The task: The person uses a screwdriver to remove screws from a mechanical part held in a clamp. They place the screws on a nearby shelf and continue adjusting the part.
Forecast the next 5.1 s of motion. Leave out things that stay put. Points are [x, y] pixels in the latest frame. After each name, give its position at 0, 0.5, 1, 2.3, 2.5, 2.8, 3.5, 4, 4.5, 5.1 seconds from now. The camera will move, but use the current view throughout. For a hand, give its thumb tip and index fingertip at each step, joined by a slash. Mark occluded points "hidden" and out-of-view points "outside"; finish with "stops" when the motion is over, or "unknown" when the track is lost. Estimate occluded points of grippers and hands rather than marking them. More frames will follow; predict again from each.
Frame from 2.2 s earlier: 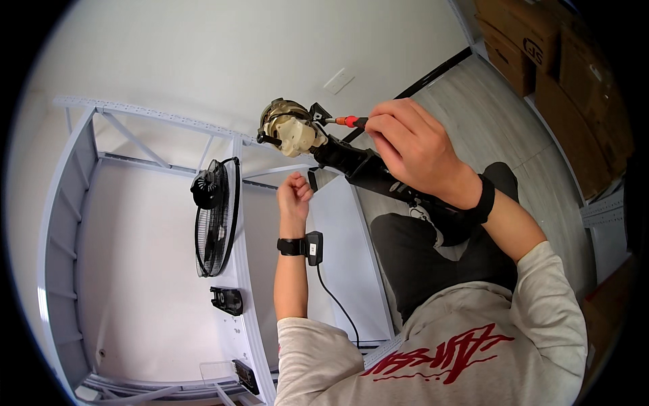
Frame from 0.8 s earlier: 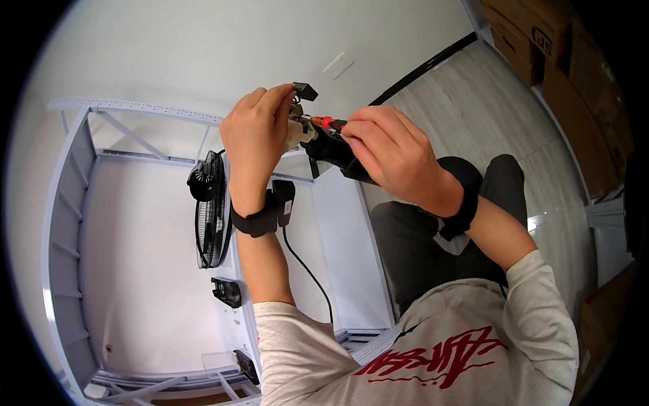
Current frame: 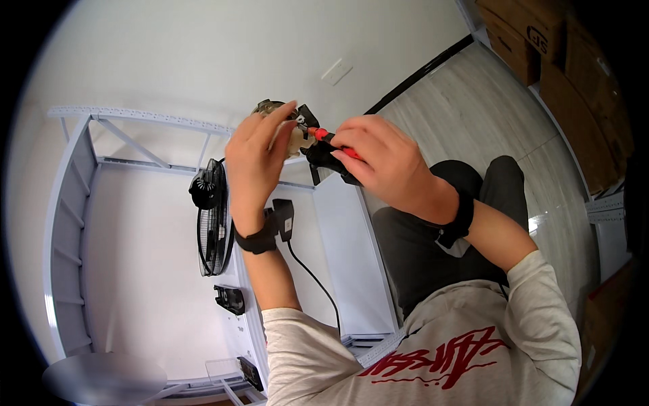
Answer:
left hand: [284, 120]/[285, 107] [237, 117]/[252, 112] [245, 116]/[263, 118] [240, 119]/[258, 119] [240, 119]/[259, 119] [241, 120]/[259, 119] [242, 121]/[260, 118] [246, 117]/[264, 114] [249, 110]/[267, 106] [250, 111]/[268, 108]

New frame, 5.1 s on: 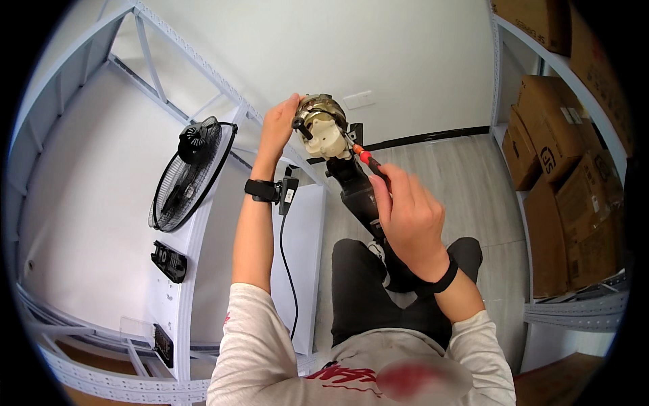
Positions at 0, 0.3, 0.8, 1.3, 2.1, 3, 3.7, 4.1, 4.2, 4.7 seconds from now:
red and black screwdriver: [372, 164] [375, 166] [374, 165] [373, 168] [373, 166] [373, 166] [392, 159] stops
fan motor with cream gearbox: [321, 126] [322, 125] [319, 126] [319, 126] [312, 128] [313, 128] [326, 126] [324, 110] [313, 119] [313, 119]
left hand: [295, 95]/[308, 102] [294, 94]/[308, 101] [292, 94]/[306, 100] [292, 96]/[306, 101] [286, 97]/[301, 101] [285, 96]/[300, 99] [335, 155]/[339, 147] [341, 141]/[341, 137] [337, 137]/[339, 138] [338, 134]/[340, 133]
right hand: [374, 185]/[385, 172] [379, 184]/[389, 173] [380, 186]/[385, 172] [375, 187]/[388, 170] [380, 183]/[385, 174] [384, 186]/[388, 176] [402, 177]/[410, 171] stops

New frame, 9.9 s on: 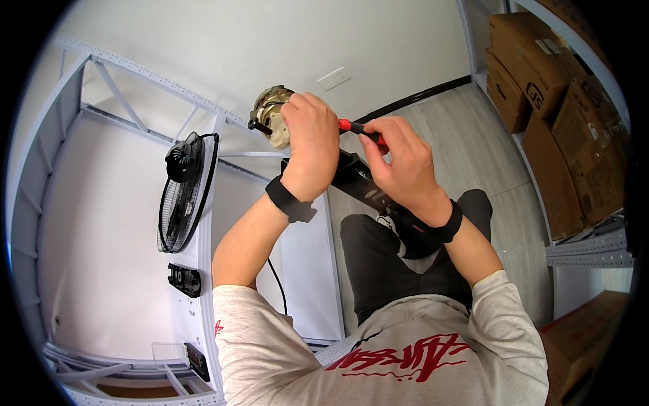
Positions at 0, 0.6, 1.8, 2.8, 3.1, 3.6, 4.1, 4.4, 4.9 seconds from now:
red and black screwdriver: [355, 128] [355, 129] [321, 174] [334, 155] [348, 148] [346, 151] [343, 147] [360, 135] [353, 139]
fan motor with cream gearbox: [270, 112] [270, 112] [270, 112] [276, 121] [281, 117] stops
left hand: [309, 123]/[305, 120] [316, 124]/[316, 124] [305, 179]/[312, 182] [307, 134]/[272, 97] [311, 129]/[277, 95] [309, 129]/[275, 96] [310, 129]/[275, 96] stops
right hand: [370, 137]/[372, 131] [369, 139]/[372, 132] [333, 183]/[335, 179] [347, 167]/[348, 160] [358, 161]/[363, 152] [356, 166]/[354, 153] [357, 159]/[355, 149] [379, 152]/[378, 143] [367, 152]/[369, 140]

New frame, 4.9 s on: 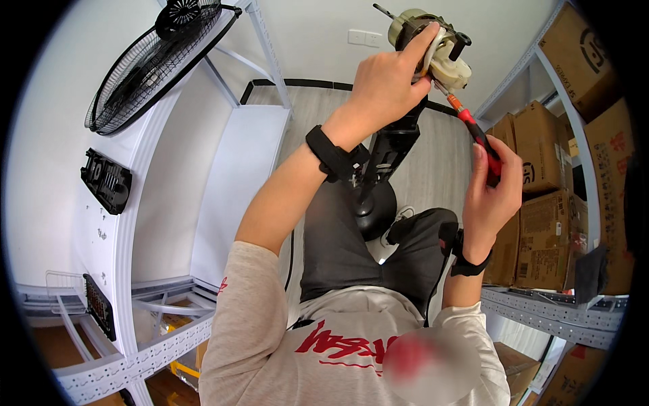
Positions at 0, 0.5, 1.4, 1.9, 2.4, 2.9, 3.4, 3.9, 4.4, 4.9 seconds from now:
red and black screwdriver: [472, 125] [473, 123] [477, 125] [477, 126] [475, 123] [478, 128] [480, 125] [479, 122] [477, 126] [482, 133]
left hand: [426, 79]/[431, 26] [426, 80]/[432, 26] [427, 82]/[432, 28] [425, 82]/[431, 28] [423, 80]/[433, 26] [423, 81]/[432, 27] [423, 80]/[432, 26] [424, 83]/[429, 44] [419, 81]/[425, 76] [409, 82]/[423, 74]
right hand: [477, 145]/[490, 140] [482, 143]/[490, 138] [486, 146]/[506, 141] [487, 142]/[501, 137] [484, 145]/[500, 140] [485, 144]/[502, 138] [495, 138]/[513, 136] [487, 149]/[498, 147] [485, 154]/[495, 152] [493, 163]/[498, 162]

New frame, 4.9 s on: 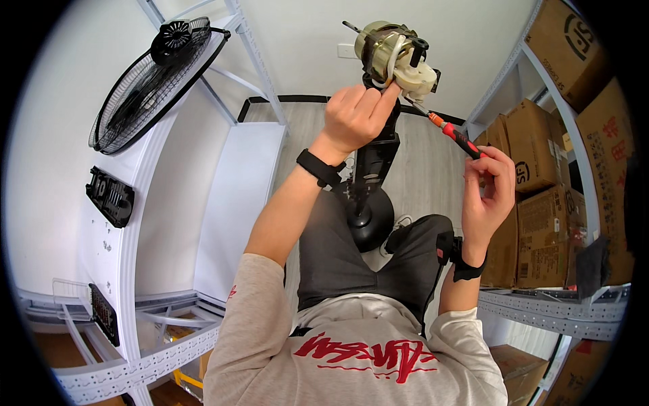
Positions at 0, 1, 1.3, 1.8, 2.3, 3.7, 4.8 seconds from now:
left hand: [382, 94]/[394, 84] [368, 91]/[380, 85] [362, 91]/[382, 85] [367, 93]/[378, 83] [368, 93]/[376, 84] [364, 91]/[369, 85] [367, 94]/[374, 86]

